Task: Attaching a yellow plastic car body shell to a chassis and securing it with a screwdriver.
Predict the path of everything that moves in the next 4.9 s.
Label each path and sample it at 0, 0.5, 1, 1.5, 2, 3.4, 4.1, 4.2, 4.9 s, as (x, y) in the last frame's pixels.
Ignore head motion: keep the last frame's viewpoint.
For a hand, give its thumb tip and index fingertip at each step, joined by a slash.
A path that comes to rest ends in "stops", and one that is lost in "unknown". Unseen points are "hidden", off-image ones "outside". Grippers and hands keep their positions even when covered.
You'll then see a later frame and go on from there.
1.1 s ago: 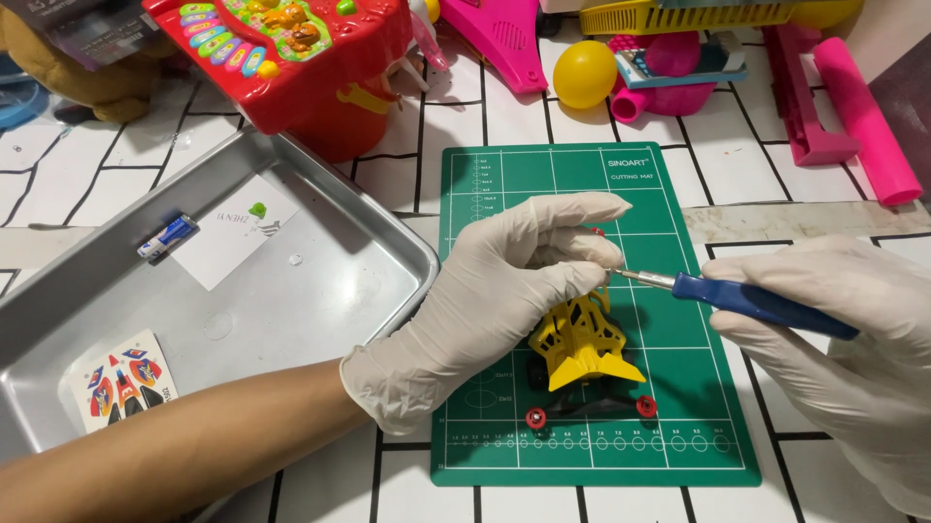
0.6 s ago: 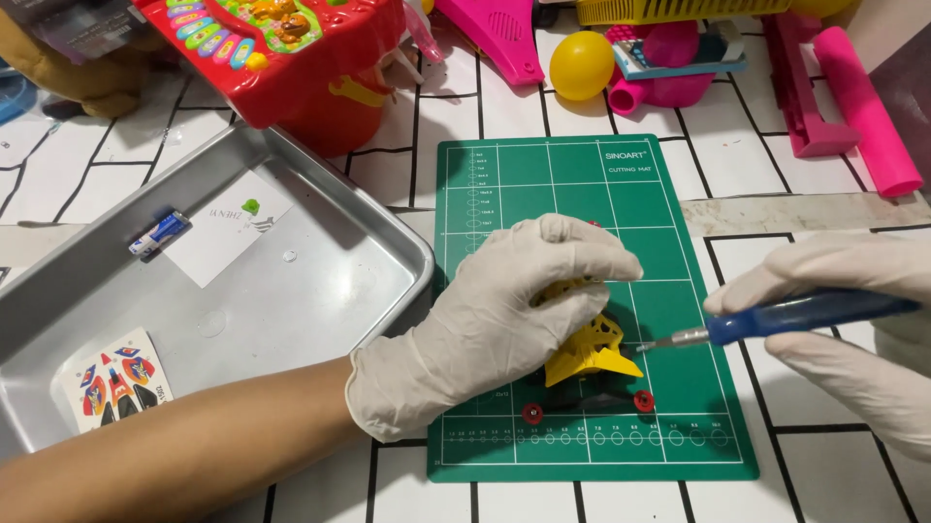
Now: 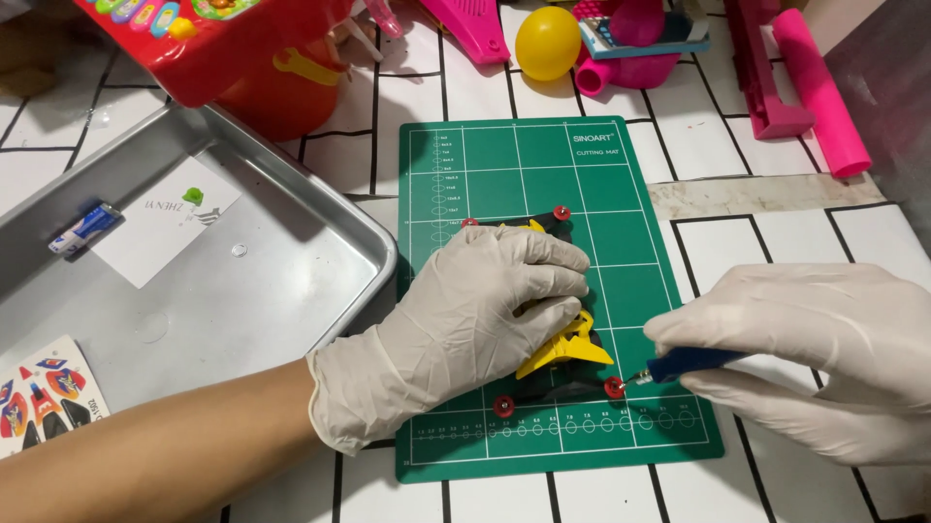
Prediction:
blue-handled screwdriver: (684, 362) (678, 365) (673, 368) (668, 372) (656, 382) (655, 387) (650, 393) (643, 394) (665, 368)
right hand: (686, 376)/(647, 331) (677, 383)/(646, 333) (673, 384)/(643, 334) (696, 382)/(633, 330) (691, 384)/(630, 344) (683, 405)/(644, 359) (677, 389)/(630, 358) (684, 380)/(631, 356) (710, 361)/(680, 337)

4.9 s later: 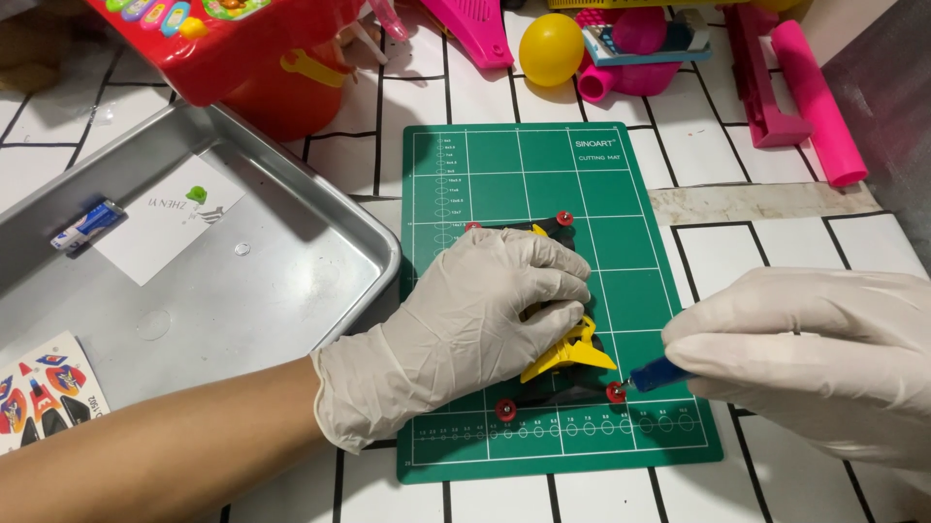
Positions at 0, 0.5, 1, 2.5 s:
right hand: (708, 365)/(678, 341) (636, 342)/(614, 282) (658, 308)/(638, 263) (702, 412)/(670, 336)

